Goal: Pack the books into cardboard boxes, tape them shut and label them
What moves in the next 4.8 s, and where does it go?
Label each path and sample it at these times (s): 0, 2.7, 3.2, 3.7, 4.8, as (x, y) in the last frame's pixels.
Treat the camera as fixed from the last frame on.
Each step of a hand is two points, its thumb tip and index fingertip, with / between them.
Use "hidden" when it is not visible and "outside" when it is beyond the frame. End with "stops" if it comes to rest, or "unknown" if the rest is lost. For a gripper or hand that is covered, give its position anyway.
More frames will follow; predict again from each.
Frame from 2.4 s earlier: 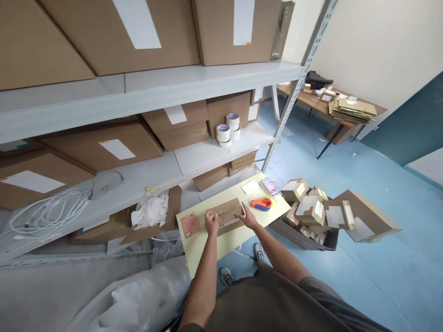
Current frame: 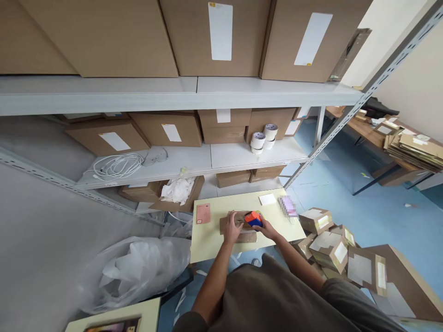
small brown cardboard box: (239, 229) (242, 229) (243, 227) (244, 225) (251, 220)
orange and blue tape dispenser: (253, 219) (236, 221) (249, 216) (278, 218) (292, 221)
left hand: (241, 223)/(236, 212) (232, 230)/(229, 216) unknown
right hand: (253, 227)/(254, 218) (235, 224)/(239, 218) (245, 220)/(251, 214) (272, 219)/(275, 215) (260, 216)/(263, 217)

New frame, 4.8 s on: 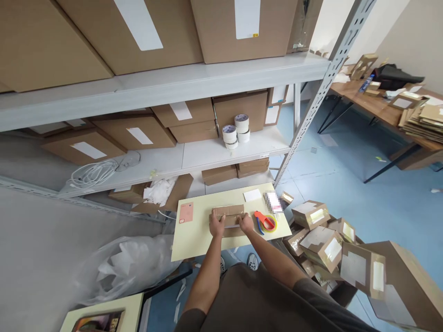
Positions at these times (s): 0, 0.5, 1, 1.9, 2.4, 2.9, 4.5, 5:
small brown cardboard box: (229, 219) (224, 197) (224, 203) (226, 205) (227, 207) (226, 203) stops
white foam wrapping sheet: hidden hidden hidden hidden hidden hidden (125, 264) (106, 266)
left hand: (222, 215)/(213, 209) (214, 206)/(208, 204) (216, 215)/(210, 205) (215, 221)/(218, 219) (225, 220)/(216, 213) (224, 213)/(216, 201) (107, 301)/(104, 294) (107, 275)/(109, 269)
right hand: (239, 216)/(243, 216) (237, 209)/(238, 199) (237, 209)/(238, 201) (242, 201)/(240, 205) unknown

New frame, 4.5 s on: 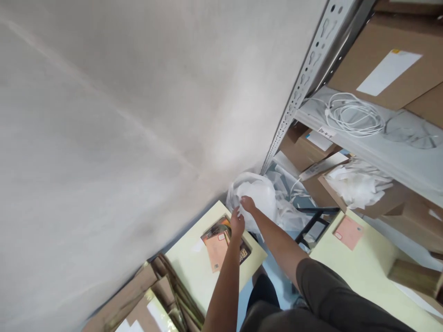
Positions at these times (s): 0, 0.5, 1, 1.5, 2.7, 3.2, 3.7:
small pink book: (348, 231) (348, 231) (348, 231) (348, 231) (347, 226) (335, 218) (347, 263)
white foam wrapping sheet: (258, 198) (271, 203) (368, 269) (374, 289) (364, 280) stops
left hand: (240, 215)/(238, 205) (268, 212)/(263, 202) (342, 260)/(337, 251) unknown
right hand: (239, 201)/(239, 202) (285, 205)/(280, 203) (419, 309)/(403, 294) (408, 330)/outside (366, 271)/(366, 257) (333, 231)/(337, 223) (359, 279)/(355, 276)

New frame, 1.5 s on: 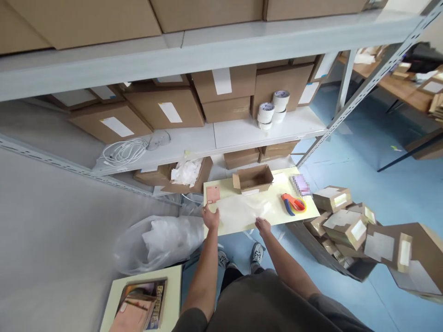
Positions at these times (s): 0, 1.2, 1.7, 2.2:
small pink book: (213, 194) (212, 195) (205, 197) (227, 213)
right hand: (256, 214)/(258, 219) (232, 208)/(229, 200) (207, 206)/(210, 198) (233, 215)/(237, 214)

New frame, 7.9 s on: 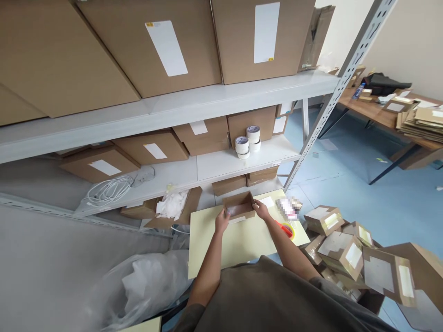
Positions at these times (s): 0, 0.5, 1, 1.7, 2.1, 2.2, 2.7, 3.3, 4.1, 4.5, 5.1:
small brown cardboard box: (239, 207) (232, 217) (234, 220) (243, 220) (244, 220) (244, 221) (242, 223) stops
orange and blue tape dispenser: (286, 231) (286, 231) (286, 231) (279, 226) (279, 225) (275, 224) (248, 220) stops
right hand: (253, 205)/(252, 200) (244, 221)/(245, 220) (246, 220)/(246, 208) (276, 232)/(277, 231) (273, 229)/(275, 225) (272, 229)/(274, 224) (247, 227)/(248, 219) (250, 227)/(249, 220) (248, 226)/(249, 222) stops

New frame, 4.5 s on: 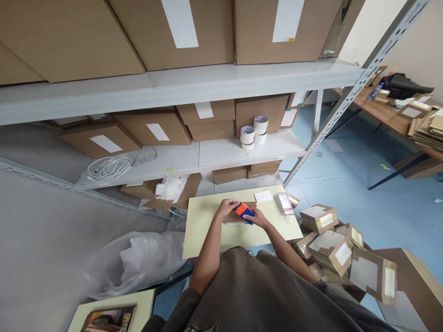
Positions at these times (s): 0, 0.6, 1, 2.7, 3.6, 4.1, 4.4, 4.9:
small brown cardboard box: (237, 215) (238, 215) (238, 215) (240, 216) (241, 209) (221, 210) (221, 209) (246, 211)
orange and blue tape dispenser: (244, 213) (244, 210) (243, 211) (237, 210) (276, 208) (232, 206) (227, 205) (257, 209)
left hand: (240, 202)/(240, 205) (239, 200)/(239, 204) (230, 203)/(231, 205) (227, 212)/(227, 212) (228, 207)/(229, 210) (208, 204)/(211, 206) (215, 201)/(215, 203) (240, 203)/(238, 205)
right hand: (243, 216)/(246, 214) (243, 214)/(246, 212) (242, 214)/(247, 213) (234, 215)/(243, 211) (271, 212)/(281, 211) (228, 209)/(238, 206) (224, 209)/(234, 204) (253, 213)/(263, 211)

